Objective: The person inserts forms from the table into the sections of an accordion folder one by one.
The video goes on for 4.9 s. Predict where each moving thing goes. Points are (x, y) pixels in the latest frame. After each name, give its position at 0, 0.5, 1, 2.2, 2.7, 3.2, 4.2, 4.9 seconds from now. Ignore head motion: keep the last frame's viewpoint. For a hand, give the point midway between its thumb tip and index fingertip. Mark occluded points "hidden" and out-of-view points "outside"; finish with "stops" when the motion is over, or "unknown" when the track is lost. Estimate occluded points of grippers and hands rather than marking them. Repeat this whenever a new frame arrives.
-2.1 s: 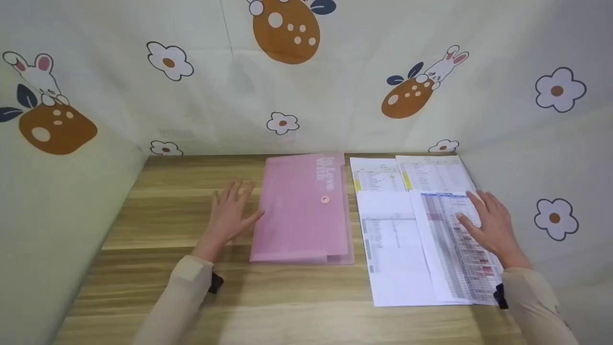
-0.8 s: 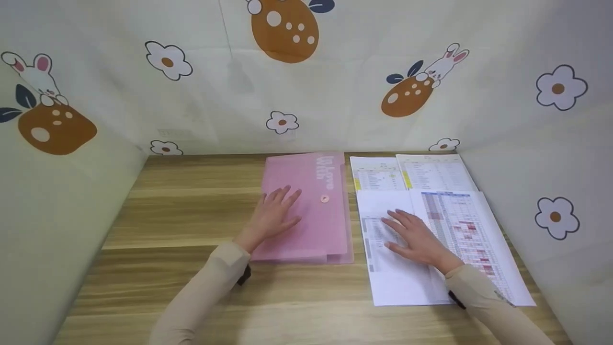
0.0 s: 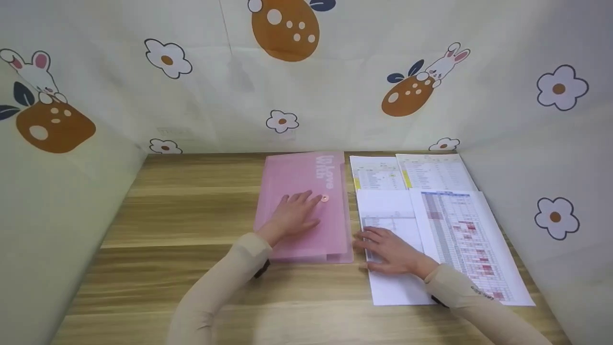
left hand: (317, 211) (326, 210) (336, 210) (343, 206) (342, 201) (341, 194) (335, 181) (326, 174)

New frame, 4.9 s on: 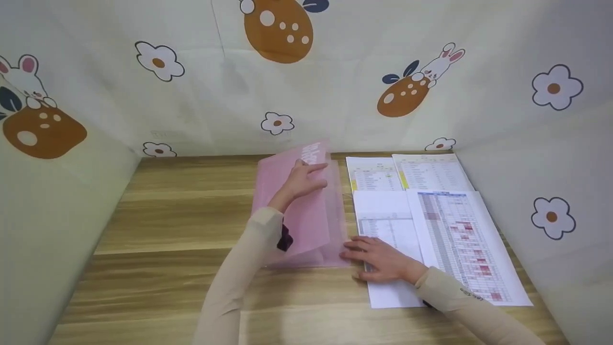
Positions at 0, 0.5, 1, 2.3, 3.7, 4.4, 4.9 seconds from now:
right hand: (344, 267) (345, 268) (345, 267) (345, 264) (399, 214) (439, 208) (473, 214)

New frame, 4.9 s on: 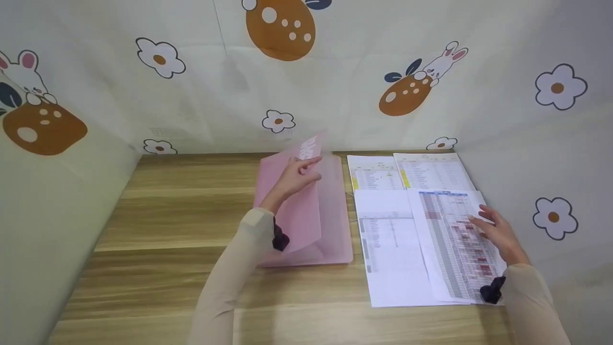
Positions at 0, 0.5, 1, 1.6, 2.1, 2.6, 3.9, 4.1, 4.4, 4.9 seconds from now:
form with blue header and red cells: (465, 242) (465, 242) (464, 243) (464, 243) (463, 237) (461, 216) (428, 190) (423, 189) (414, 184) (401, 182)
right hand: (474, 214) (486, 228) (486, 233) (487, 234) (489, 223) (495, 202) (464, 190) (458, 189) (449, 187) (435, 188)

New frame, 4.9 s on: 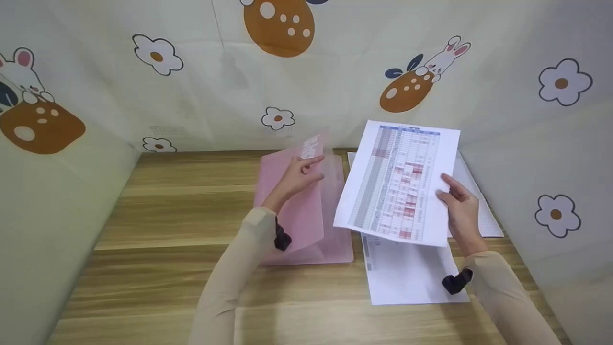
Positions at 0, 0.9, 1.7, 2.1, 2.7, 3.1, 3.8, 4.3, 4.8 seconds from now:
form with blue header and red cells: (402, 180) (412, 170) (370, 189) (358, 194) (350, 192) (342, 190) (334, 193) stops
right hand: (436, 185) (445, 177) (401, 189) (390, 191) (378, 186) (367, 182) (353, 183) (354, 197) (354, 204)

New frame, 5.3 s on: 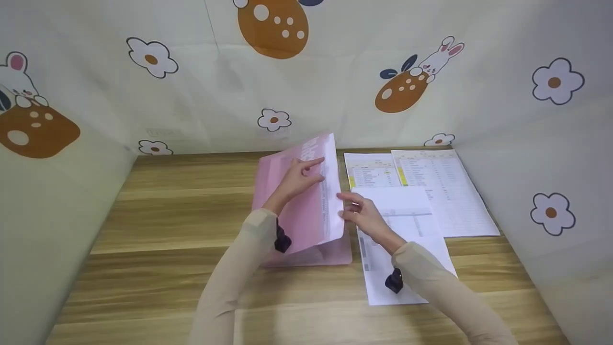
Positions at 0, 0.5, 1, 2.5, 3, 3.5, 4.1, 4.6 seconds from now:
right hand: (335, 207) (326, 207) (322, 210) (347, 195) (369, 190) (385, 193) (404, 201) (423, 209)

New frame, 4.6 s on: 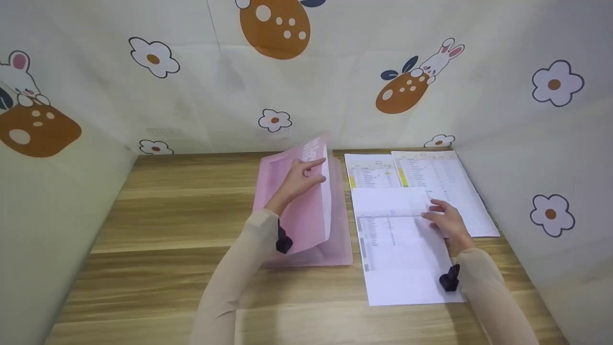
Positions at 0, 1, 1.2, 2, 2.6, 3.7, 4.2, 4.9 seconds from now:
white form with gray table: (403, 242) (400, 243) (401, 240) (405, 231) (403, 216) (424, 174) (418, 174) (403, 183)
right hand: (423, 210) (429, 218) (429, 217) (430, 212) (435, 201) (462, 176) (453, 181) (437, 188)

